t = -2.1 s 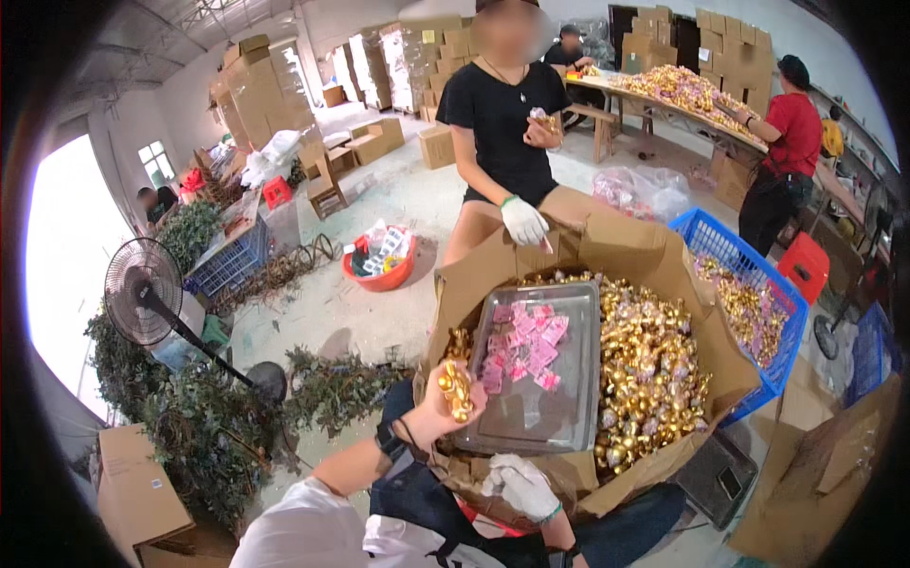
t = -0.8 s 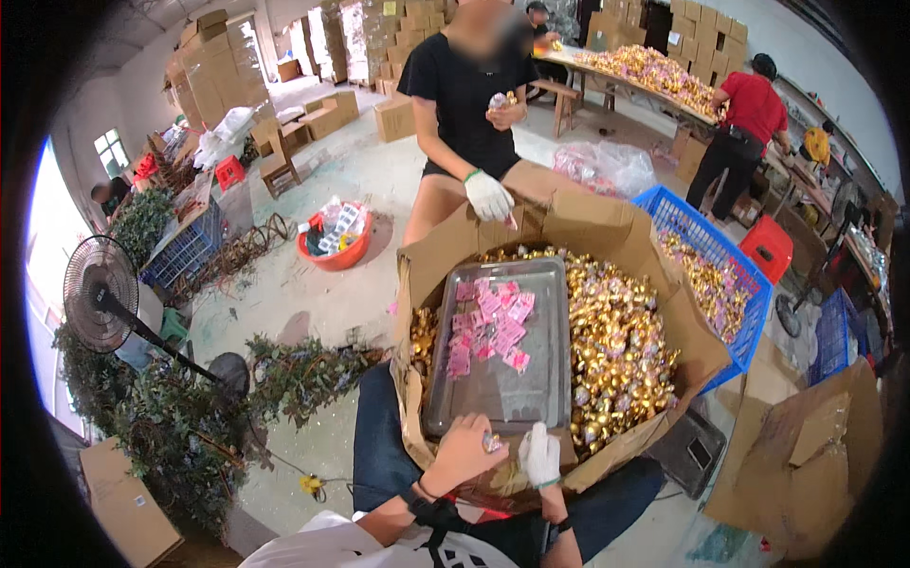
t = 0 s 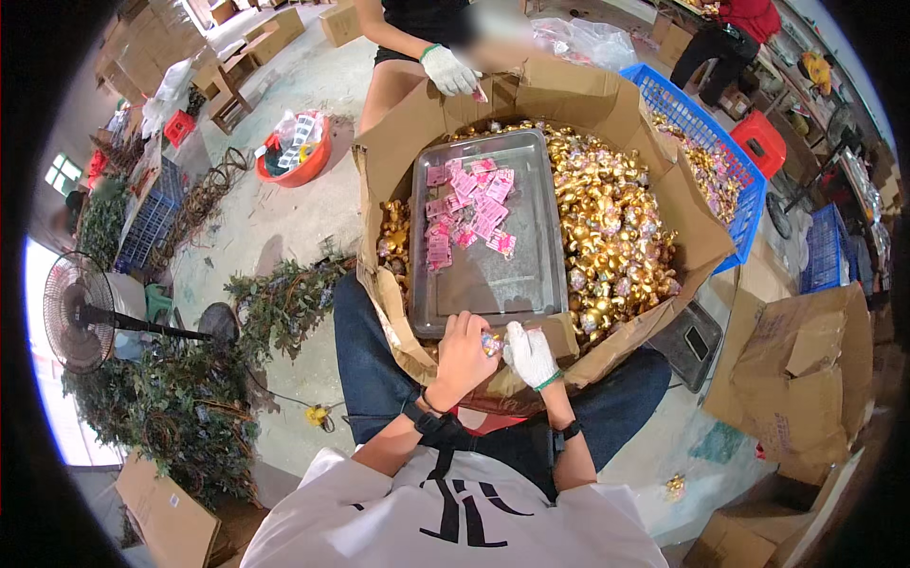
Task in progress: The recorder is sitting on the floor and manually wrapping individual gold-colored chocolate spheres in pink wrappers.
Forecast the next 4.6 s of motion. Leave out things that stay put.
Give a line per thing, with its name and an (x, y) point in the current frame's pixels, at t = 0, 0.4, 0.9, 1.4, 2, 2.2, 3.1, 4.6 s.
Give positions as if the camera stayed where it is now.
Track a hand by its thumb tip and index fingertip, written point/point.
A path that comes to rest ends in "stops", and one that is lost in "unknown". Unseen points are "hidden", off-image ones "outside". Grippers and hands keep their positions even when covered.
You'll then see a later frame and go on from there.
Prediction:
gold foil bunny figure: (491, 344) (494, 348) (496, 352) (494, 351) (494, 351) (495, 353) (499, 356) (451, 359)
right hand: (508, 334)/(508, 346) (507, 339)/(504, 325) (505, 341)/(506, 337) (506, 347)/(502, 328) (504, 336)/(505, 343) (503, 336)/(507, 351) (508, 328)/(509, 358) (506, 351)/(509, 338)

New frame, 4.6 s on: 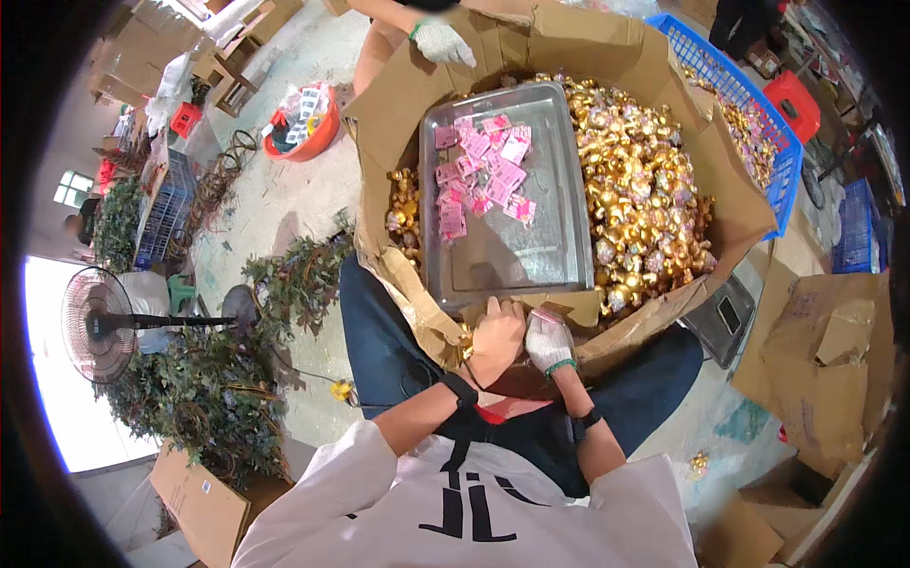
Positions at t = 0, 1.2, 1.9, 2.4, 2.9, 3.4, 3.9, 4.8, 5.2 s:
gold foil bunny figure: (469, 341) (449, 385) (450, 429) (450, 438) (430, 446) (423, 452) (427, 440) (490, 470) (490, 473)
pink paper tag: (547, 317) (562, 389) (525, 425) (523, 428) (515, 436) (507, 435) (524, 429) (521, 445) (514, 440)
left hand: (512, 325)/(510, 316) (500, 415)/(506, 385) (493, 460)/(491, 443) (500, 463)/(496, 450) (486, 473)/(479, 454) (483, 472)/(474, 460) (484, 468)/(479, 449) (482, 477)/(478, 457) (484, 476)/(478, 458)
right hand: (528, 329)/(532, 314) (519, 410)/(517, 401) (509, 441)/(506, 442) (515, 447)/(520, 459) (502, 461)/(501, 458) (498, 466)/(497, 462) (510, 467)/(506, 458) (502, 471)/(504, 463) (498, 472)/(502, 464)

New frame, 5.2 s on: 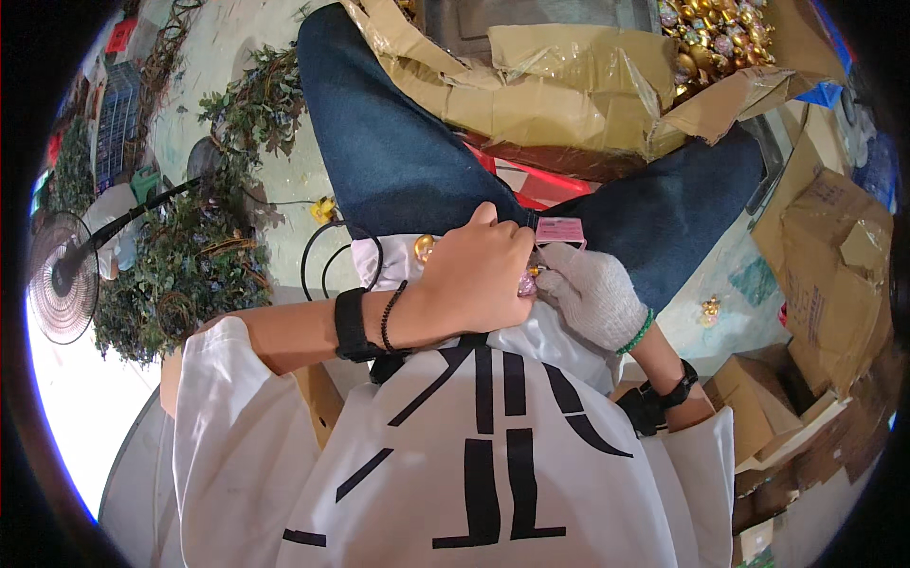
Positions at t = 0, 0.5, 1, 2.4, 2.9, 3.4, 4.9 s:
gold foil bunny figure: (525, 280) (531, 283) (532, 283) (431, 224) (634, 191) hidden hidden
pink paper tag: (560, 230) (562, 232) (564, 238) (563, 230) (744, 249) hidden hidden
left hand: (516, 286)/(508, 258) (516, 289)/(511, 256) (515, 290)/(509, 260) (503, 278)/(497, 244) (630, 227)/(647, 74) (490, 42)/(474, 43) (534, 67)/(513, 62)
right hand: (539, 279)/(541, 266) (540, 280)/(535, 265) (540, 283)/(542, 273) (530, 274)/(525, 271) (592, 252)/(645, 165) unknown

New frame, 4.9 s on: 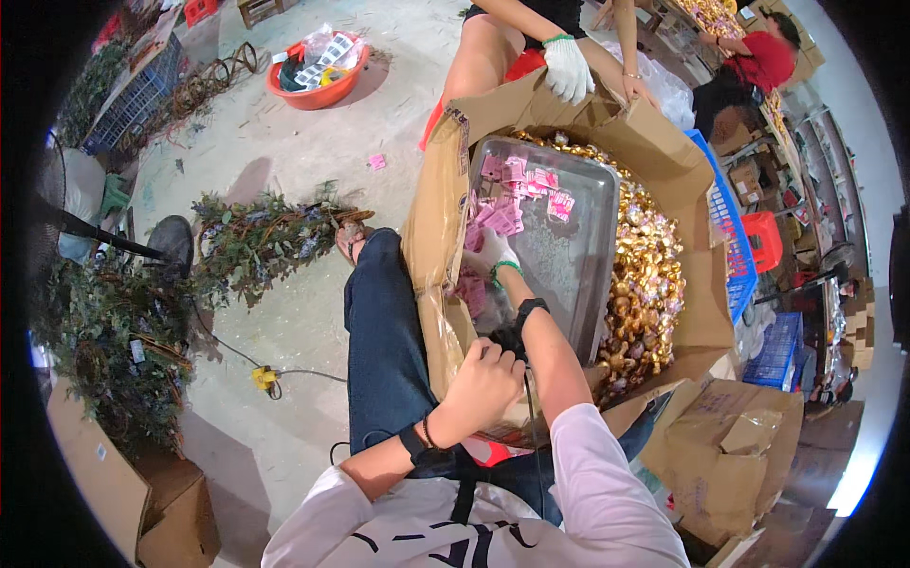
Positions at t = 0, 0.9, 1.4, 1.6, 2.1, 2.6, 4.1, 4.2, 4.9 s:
pink paper tag: hidden (501, 370) (508, 345) stops
left hand: (521, 382)/(509, 375) (532, 384)/(532, 371) (516, 350)/(518, 330) stops
right hand: (466, 250)/(491, 230) (493, 373)/(505, 354) (511, 355)/(519, 336) stops

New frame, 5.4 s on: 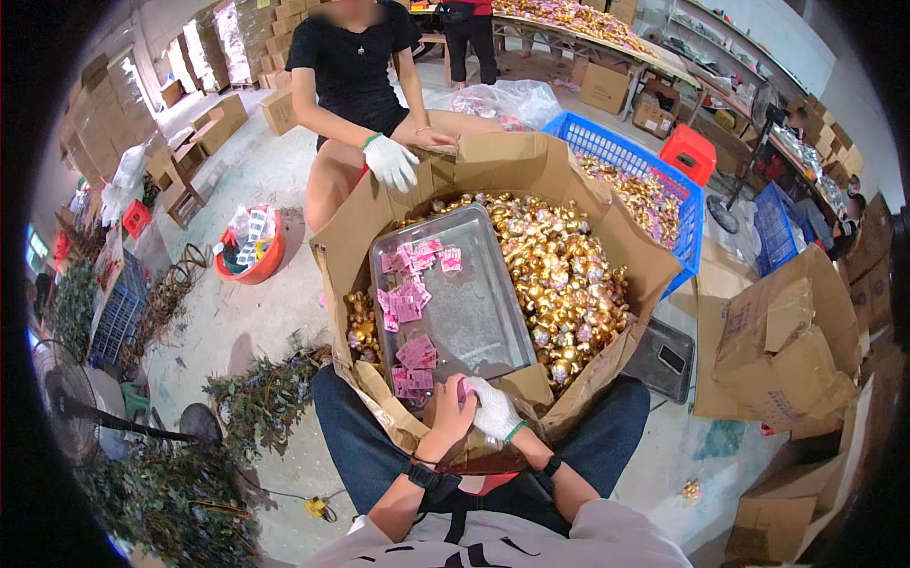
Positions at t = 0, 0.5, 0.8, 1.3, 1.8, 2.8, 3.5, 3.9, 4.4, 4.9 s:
pink paper tag: (462, 390) (461, 391) (461, 390) (463, 391) (461, 390) (481, 367) (473, 366) stops
left hand: (470, 394)/(461, 376) (470, 394)/(462, 376) (470, 394)/(462, 377) (469, 393)/(461, 376) (469, 394)/(461, 376) (463, 390)/(449, 380) (469, 398)/(457, 396) stops
right hand: (467, 400)/(465, 381) (466, 401)/(464, 380) (466, 400)/(465, 380) (467, 400)/(465, 382) (465, 402)/(464, 381) (500, 371)/(490, 362) (496, 371)/(485, 367) (495, 371)/(483, 367) unknown

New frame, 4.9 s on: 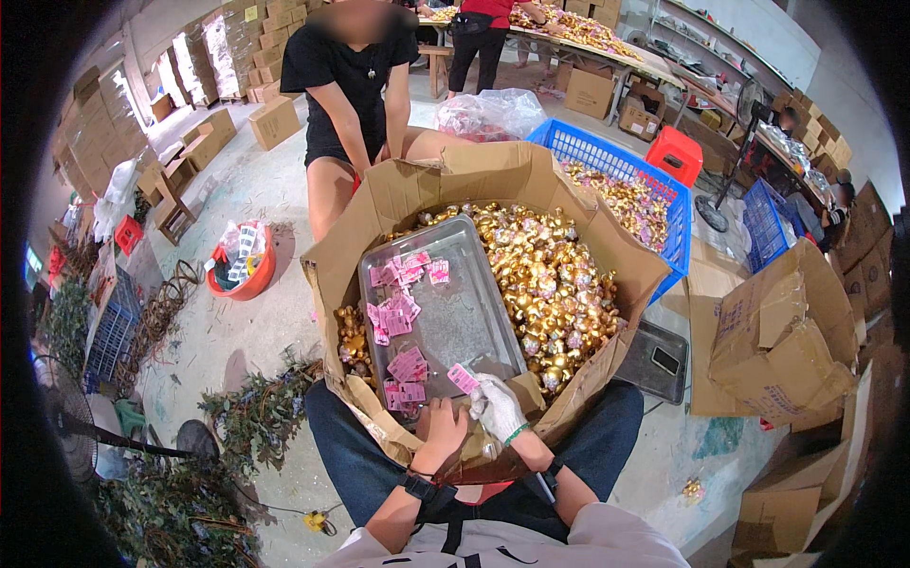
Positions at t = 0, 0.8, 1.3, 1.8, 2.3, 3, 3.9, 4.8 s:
pink paper tag: (464, 379) hidden hidden (493, 381) (491, 380) (491, 381) (492, 381) hidden
left hand: (462, 409)/(449, 407) (461, 410)/(447, 397) (471, 403)/(460, 389) (456, 399)/(452, 393) (460, 400)/(460, 394) (459, 401)/(459, 392) (458, 401)/(456, 395) (459, 410)/(465, 400)
right hand: (486, 381)/(475, 377) (480, 384)/(478, 364) (474, 392)/(460, 371) (462, 400)/(462, 396) (464, 394)/(462, 394) (465, 394)/(463, 398) (463, 396)/(461, 397) (553, 281)/(544, 292)

